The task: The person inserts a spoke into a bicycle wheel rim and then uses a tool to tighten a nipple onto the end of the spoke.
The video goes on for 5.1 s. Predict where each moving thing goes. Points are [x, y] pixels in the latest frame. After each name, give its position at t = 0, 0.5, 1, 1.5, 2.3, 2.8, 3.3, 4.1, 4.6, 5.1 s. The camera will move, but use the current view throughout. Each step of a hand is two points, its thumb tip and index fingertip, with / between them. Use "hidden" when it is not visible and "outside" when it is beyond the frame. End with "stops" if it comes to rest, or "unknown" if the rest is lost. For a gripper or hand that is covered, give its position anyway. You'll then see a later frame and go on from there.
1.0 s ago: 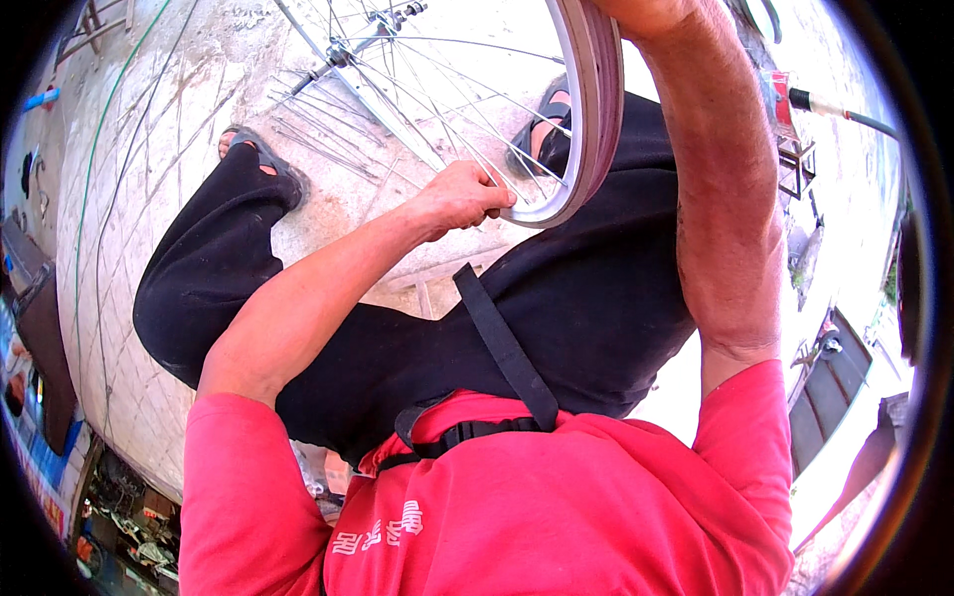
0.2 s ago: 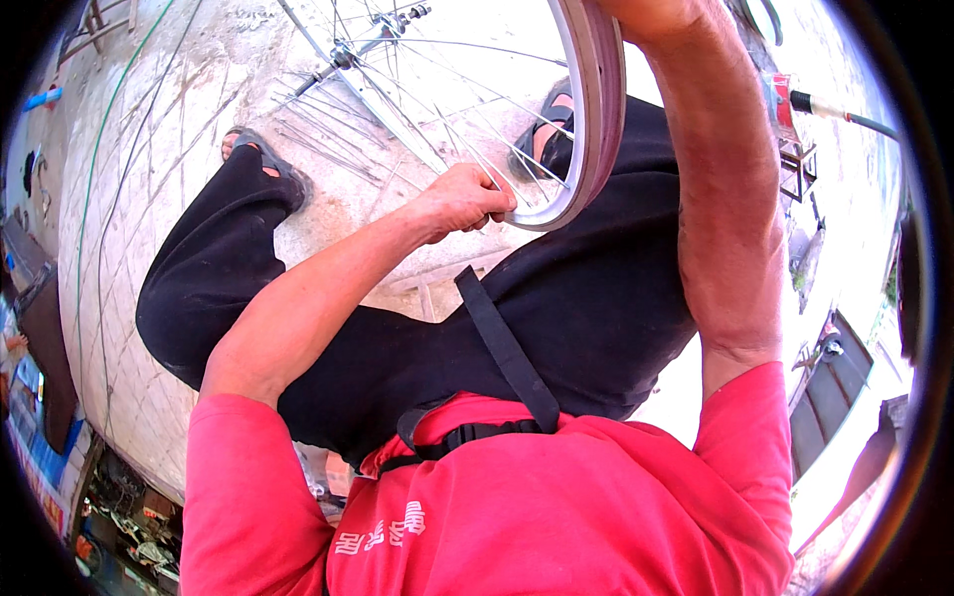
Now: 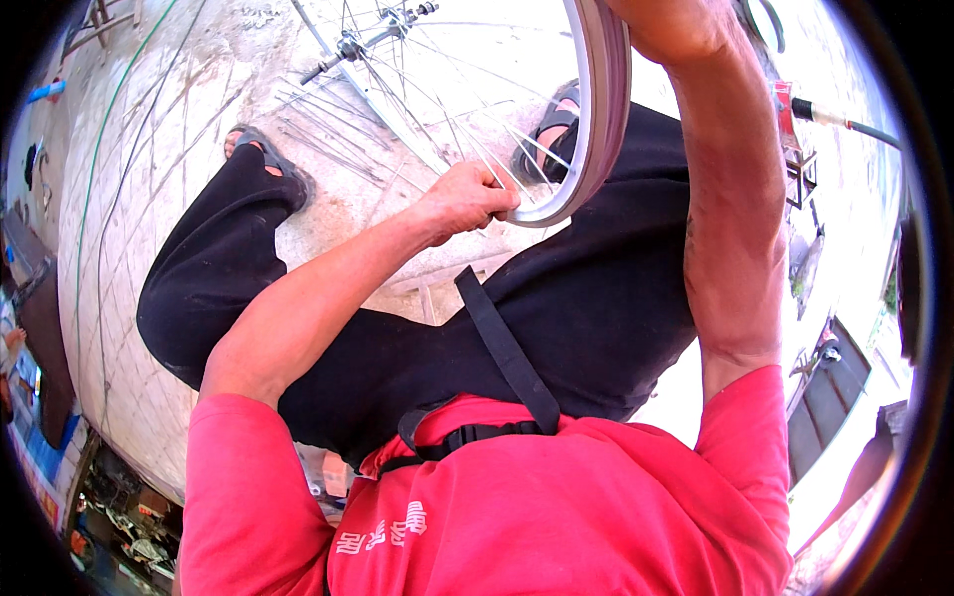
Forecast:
left hand: [515, 202]/[512, 210] [535, 202]/[529, 208] [473, 175]/[471, 176] [470, 187]/[469, 184] [492, 191]/[477, 198] [482, 193]/[476, 186] [472, 194]/[468, 172] [479, 180]/[472, 175] [483, 178]/[471, 178] [475, 187]/[481, 174]

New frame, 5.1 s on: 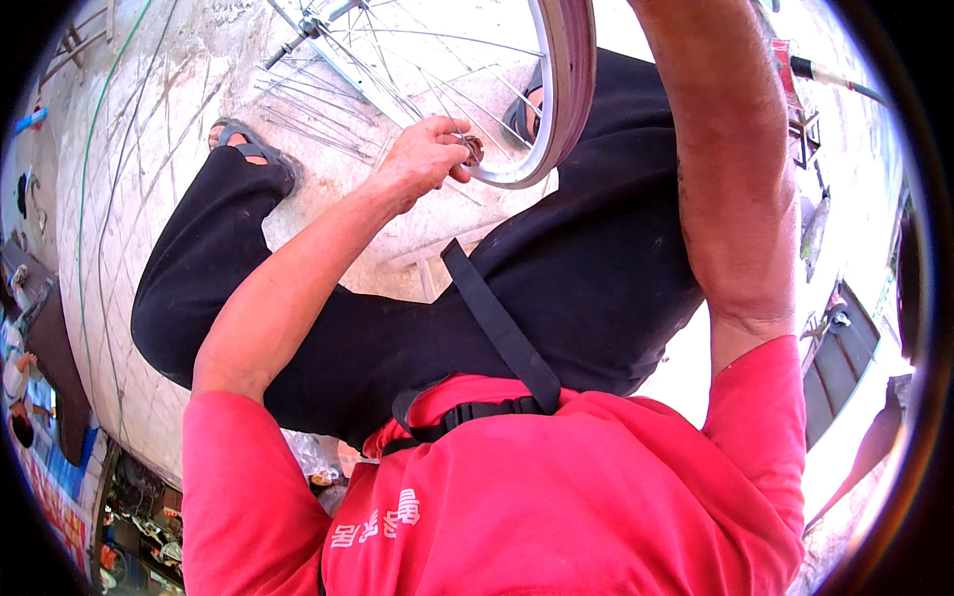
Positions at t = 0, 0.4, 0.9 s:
small round metal spoke wrench: [468, 149] [466, 152] [457, 167]

